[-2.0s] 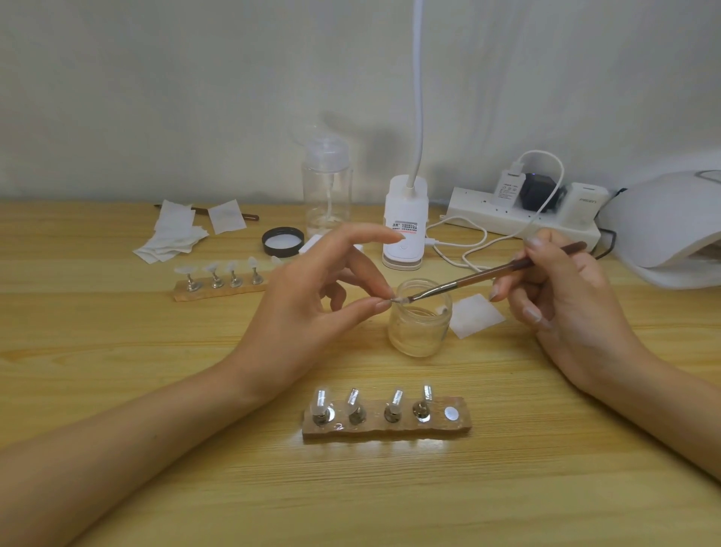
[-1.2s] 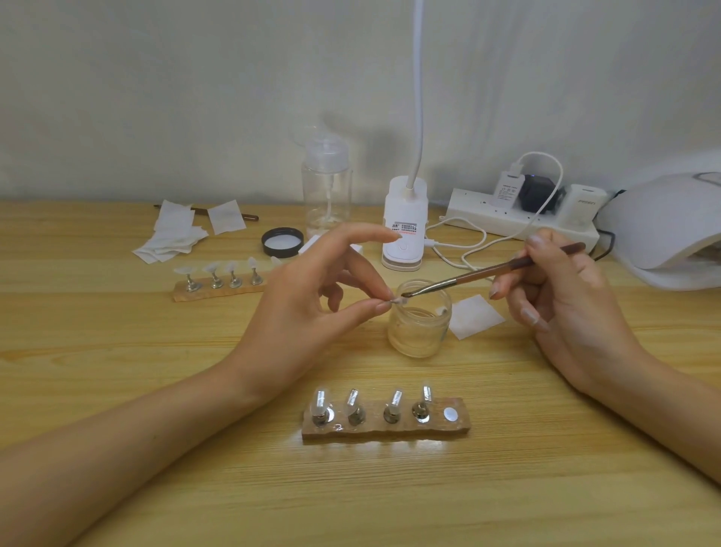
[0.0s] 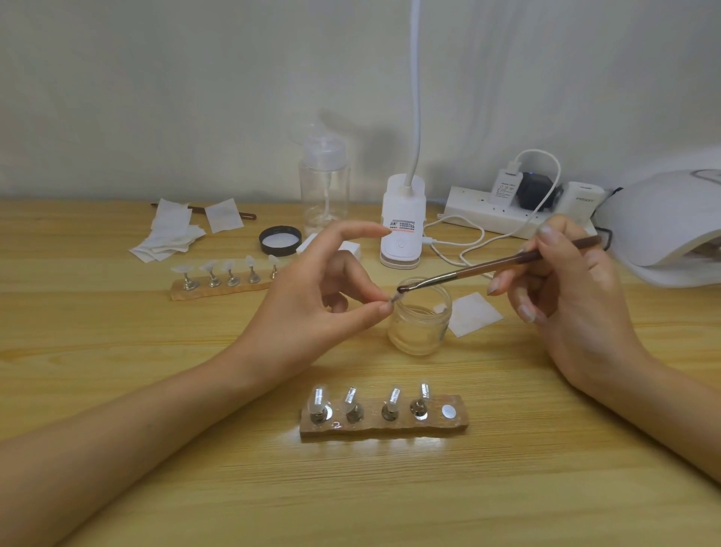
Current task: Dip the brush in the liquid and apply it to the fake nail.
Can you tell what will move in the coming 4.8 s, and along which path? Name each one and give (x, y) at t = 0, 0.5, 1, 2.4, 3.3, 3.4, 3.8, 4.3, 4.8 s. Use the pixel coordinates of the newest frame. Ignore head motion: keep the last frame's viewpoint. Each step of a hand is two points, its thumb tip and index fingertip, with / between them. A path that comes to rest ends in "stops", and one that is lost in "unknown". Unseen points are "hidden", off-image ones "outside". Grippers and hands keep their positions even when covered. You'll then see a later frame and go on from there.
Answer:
brown nail brush: (499, 264) (500, 268) (504, 268) (501, 270) (559, 244) (562, 257) (577, 252) (485, 269) (493, 270)
right hand: (542, 223)/(536, 252) (535, 227)/(532, 258) (542, 226)/(541, 256) (535, 223)/(534, 256) (589, 211)/(587, 221) (584, 227)/(580, 221) (600, 217)/(609, 213) (526, 227)/(513, 253) (524, 229)/(523, 255)

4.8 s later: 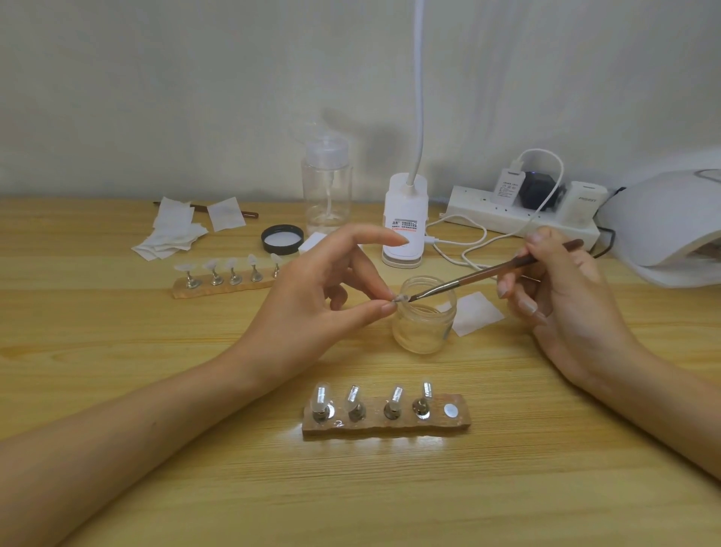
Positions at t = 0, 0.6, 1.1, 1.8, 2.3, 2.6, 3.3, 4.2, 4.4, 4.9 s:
left hand: (394, 299)/(398, 239) (394, 299)/(399, 239) (397, 298)/(400, 237) (400, 301)/(402, 238) (401, 307)/(401, 237) stops
right hand: (527, 228)/(526, 254) (533, 221)/(522, 252) (526, 224)/(522, 254) (534, 223)/(529, 252) (541, 225)/(537, 251) (542, 221)/(535, 251) (539, 223)/(533, 252) (546, 220)/(539, 249) (542, 223)/(538, 250) (533, 226)/(527, 254)

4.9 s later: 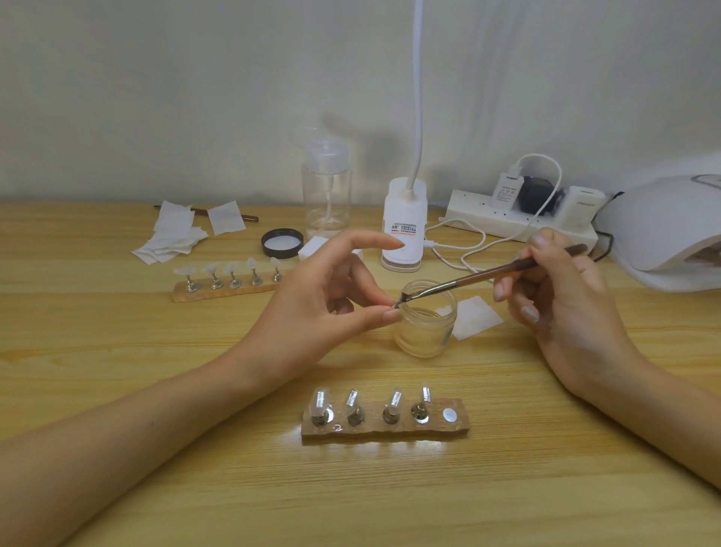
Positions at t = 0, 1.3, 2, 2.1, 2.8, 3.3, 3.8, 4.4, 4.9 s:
brown nail brush: (493, 273) (492, 276) (496, 274) (501, 269) (494, 272) (500, 271) (503, 270) (512, 267) (508, 269)
left hand: (405, 309)/(403, 241) (395, 301)/(400, 245) stops
right hand: (531, 231)/(526, 259) (528, 232)/(521, 261) (530, 234)/(523, 259) (536, 229)/(530, 255) (536, 225)/(524, 256) (538, 230)/(530, 258) (542, 229)/(533, 256) (555, 225)/(544, 253) (546, 228)/(535, 257)

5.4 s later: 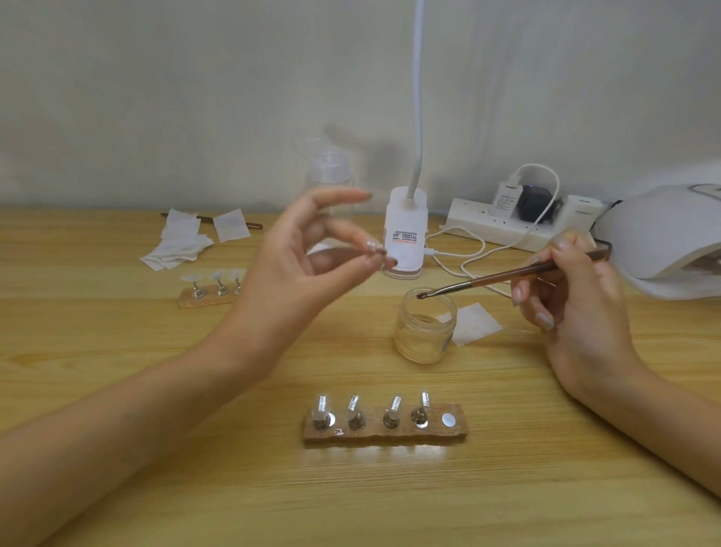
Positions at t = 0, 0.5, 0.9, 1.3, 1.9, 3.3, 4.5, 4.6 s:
brown nail brush: (514, 273) (513, 274) (513, 274) (513, 273) (515, 272) (494, 277) stops
clear fake nail on metal stand: (377, 249) (492, 427) (459, 408) (453, 416) stops
clear fake nail on metal stand: (422, 411) (422, 411) (422, 411) (422, 411) hidden (397, 302) stops
left hand: (385, 259)/(372, 194) (486, 411)/(571, 333) (460, 420)/(531, 325) (450, 403)/(490, 287) (401, 434)/(489, 352) (396, 308)/(384, 225) (395, 305)/(382, 209) (396, 306)/(383, 210)
right hand: (553, 236)/(546, 261) (549, 233)/(545, 260) (548, 235)/(545, 260) (552, 235)/(547, 261) (551, 237)/(546, 261) (520, 249)/(534, 269) (524, 243)/(537, 269) (517, 244)/(531, 269)

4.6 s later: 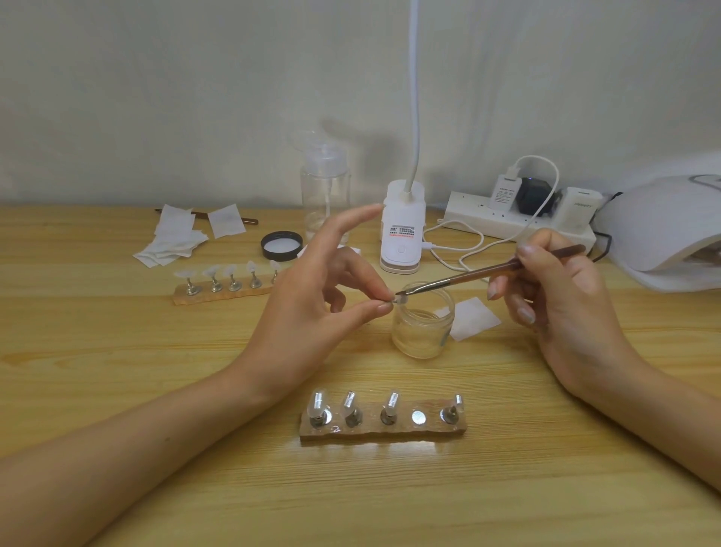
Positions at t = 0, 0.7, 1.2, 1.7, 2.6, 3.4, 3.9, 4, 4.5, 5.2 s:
brown nail brush: (491, 270) (499, 270) (508, 272) (507, 265) (502, 270) (512, 264) stops
clear fake nail on metal stand: (399, 299) (398, 298) (398, 299) (398, 298) (398, 299) (455, 388) (435, 408) (431, 406) (425, 409) (425, 409)
clear fake nail on metal stand: (390, 412) (390, 412) (390, 412) (390, 412) (390, 412) hidden hidden hidden (393, 404) (392, 280)
left hand: (394, 300)/(379, 203) (393, 303)/(383, 214) (394, 306)/(386, 220) (396, 308)/(387, 223) (404, 308)/(390, 225) (464, 390)/(476, 231) (427, 411)/(487, 301) (433, 406)/(488, 291) (412, 409)/(475, 310) (403, 290)/(397, 198)
right hand: (516, 237)/(530, 262) (528, 238)/(540, 263) (537, 239)/(549, 262) (538, 234)/(549, 260) (534, 238)/(539, 262) (541, 238)/(551, 257) stops

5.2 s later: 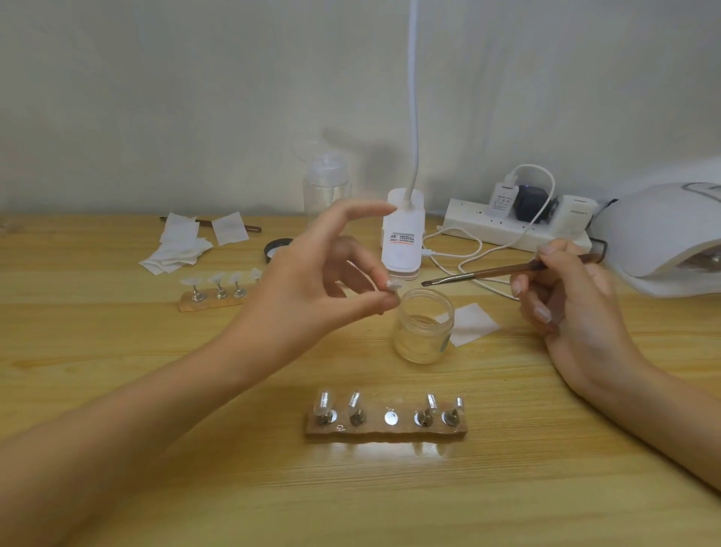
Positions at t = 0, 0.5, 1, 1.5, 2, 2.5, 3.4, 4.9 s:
brown nail brush: (513, 270) (501, 270) (493, 279) (496, 279) (499, 279) (498, 273) (498, 277) (512, 275)
clear fake nail on metal stand: (393, 286) (395, 299) (400, 305) (400, 305) (402, 304) (401, 303) (399, 303) (357, 209)
left hand: (404, 297)/(398, 208) (393, 303)/(389, 217) (400, 304)/(392, 209) (395, 303)/(390, 208) (398, 302)/(391, 212) (398, 300)/(394, 212) (398, 309)/(391, 225) (378, 234)/(331, 114)
right hand: (538, 244)/(552, 265) (531, 239)/(543, 263) (524, 248)/(528, 271) (522, 248)/(532, 271) (521, 247)/(536, 271) (525, 244)/(538, 266) (525, 245)/(538, 270) (539, 248)/(549, 268)

